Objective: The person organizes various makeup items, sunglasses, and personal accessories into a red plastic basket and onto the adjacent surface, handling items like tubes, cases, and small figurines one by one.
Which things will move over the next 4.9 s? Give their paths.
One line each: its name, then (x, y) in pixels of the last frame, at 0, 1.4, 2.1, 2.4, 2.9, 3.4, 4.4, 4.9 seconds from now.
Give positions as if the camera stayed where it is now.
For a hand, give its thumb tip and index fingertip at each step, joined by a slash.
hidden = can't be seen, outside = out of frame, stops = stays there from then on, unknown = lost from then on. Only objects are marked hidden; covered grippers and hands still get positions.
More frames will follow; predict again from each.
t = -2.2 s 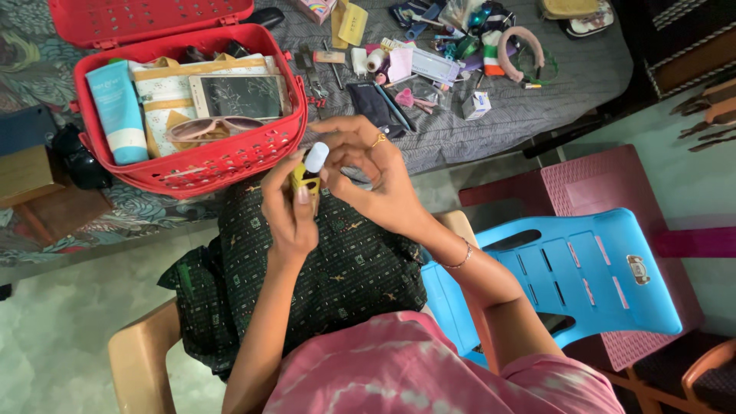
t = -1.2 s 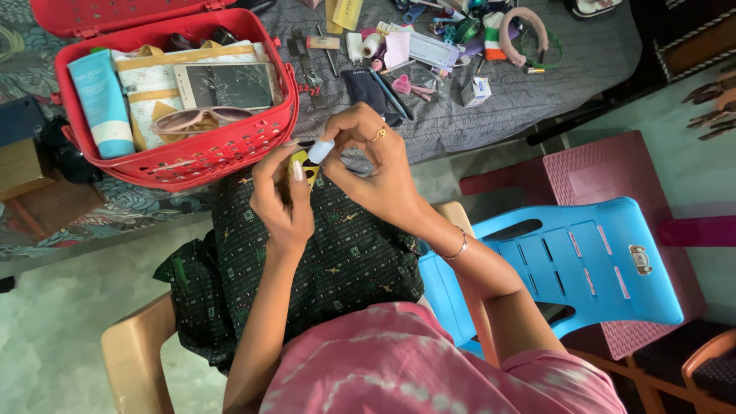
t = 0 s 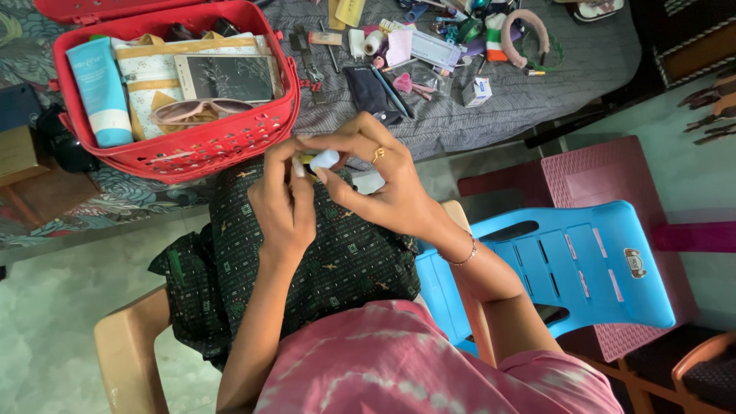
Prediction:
small yellow and black cosmetic box: (308, 166) (316, 172) (304, 185) (308, 188) (310, 185) (313, 189) (319, 189) (301, 187)
left hand: (297, 163)/(300, 142) (305, 172)/(303, 143) (288, 174)/(303, 161) (300, 178)/(308, 162) (304, 181)/(303, 167) (308, 189)/(295, 167) (334, 192)/(327, 152) (324, 190)/(303, 130)
right hand: (325, 178)/(314, 143) (331, 175)/(334, 147) (325, 185)/(324, 167) (333, 181)/(330, 166) (334, 169)/(327, 153) (334, 184)/(330, 166) (334, 182)/(334, 165) (320, 229)/(308, 165)

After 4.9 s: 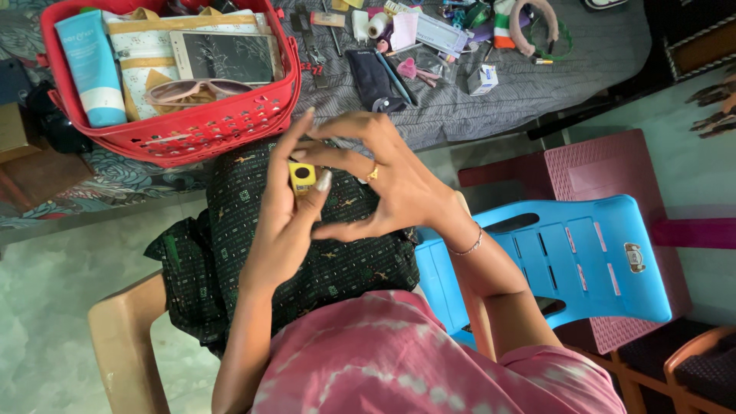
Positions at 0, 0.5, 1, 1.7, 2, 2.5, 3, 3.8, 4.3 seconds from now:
small yellow and black cosmetic box: (302, 177) (304, 160) outside outside (127, 12) (128, 21) (124, 3) stops
white thread spool: (360, 24) (360, 24) (360, 24) (360, 24) (360, 24) (360, 24) (360, 24) (362, 13) outside
left hand: (326, 181)/(305, 117) (303, 174)/(273, 112) (290, 164)/(307, 151) stops
right hand: (322, 221)/(310, 155) (305, 190)/(288, 123) outside outside (148, 17)/(146, 11) (156, 21)/(144, 12) (367, 1)/outside (358, 18)/outside (349, 7)/outside

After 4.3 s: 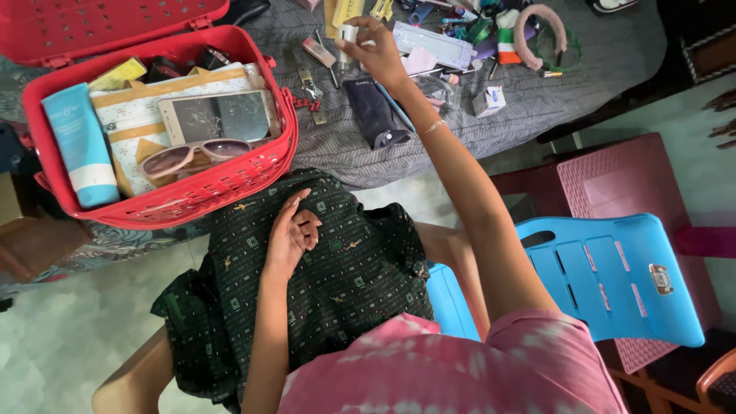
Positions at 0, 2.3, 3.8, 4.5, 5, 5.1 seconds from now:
purple bottle with pink bunny head: (377, 63) (377, 63) (382, 14) (357, 83) (347, 105) (344, 104)
white thread spool: (347, 37) (361, 58) stops
right hand: (340, 49)/(348, 26) (318, 203)/(316, 195) (405, 9)/(370, 2) (389, 104)/(328, 40) (337, 106)/(355, 94) (334, 109)/(351, 93)

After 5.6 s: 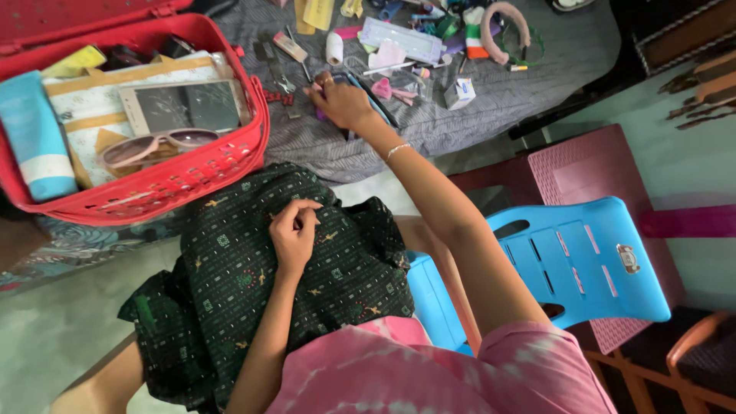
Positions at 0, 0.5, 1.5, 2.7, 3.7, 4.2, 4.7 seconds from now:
right hand: (311, 98)/(320, 85) (329, 79)/(336, 81) (420, 27)/(435, 10) outside (358, 48)/(356, 19) unknown

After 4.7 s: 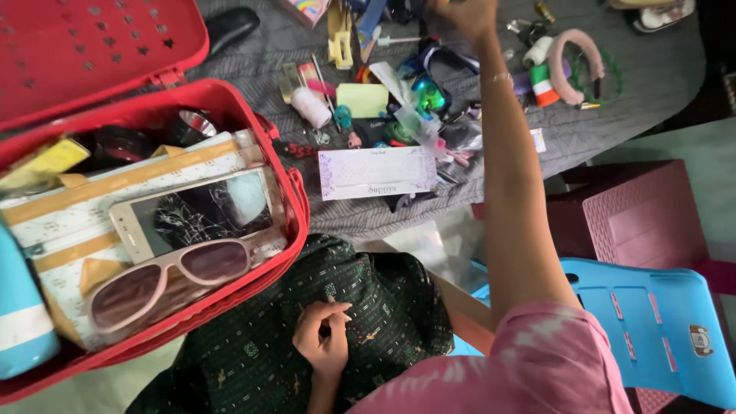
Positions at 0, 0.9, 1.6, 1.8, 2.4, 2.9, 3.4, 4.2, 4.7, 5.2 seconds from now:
left hand: (337, 304)/(342, 305) (300, 401)/(297, 316) outside outside outside outside outside outside outside outside

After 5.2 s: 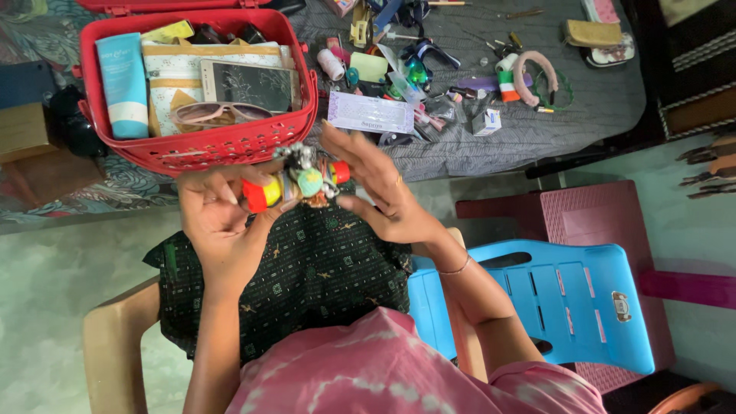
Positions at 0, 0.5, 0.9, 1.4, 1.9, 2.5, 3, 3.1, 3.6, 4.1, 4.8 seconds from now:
red and yellow holder stacked with rings: (296, 184) (286, 159) (260, 70) (267, 77) (256, 58) (264, 87) (266, 83) (264, 83) (271, 78) stops
pale yellow hair claw clip: (359, 33) (359, 33) (359, 33) (359, 33) (359, 33) (359, 33) (359, 33) (359, 33) (363, 12) (366, 1) (342, 4)
left hand: (284, 203)/(229, 188) (275, 175)/(240, 137) (252, 77)/(239, 57) (241, 80)/(241, 66) (239, 76)/(222, 42) (243, 81)/(238, 66) (241, 79)/(237, 66) (242, 81)/(237, 66) (209, 84)/(208, 81) (265, 197)/(267, 193) (262, 197)/(266, 193)
right hand: (347, 194)/(343, 162) (316, 173)/(303, 135) (288, 64)/(278, 52) (288, 65)/(277, 54) (282, 45)/(270, 29) (296, 94)/(284, 69) (278, 88)/(276, 78) (277, 89)/(281, 78) (356, 28)/(354, 21) (357, 19)/(363, 4) (353, 25)/(350, 5)

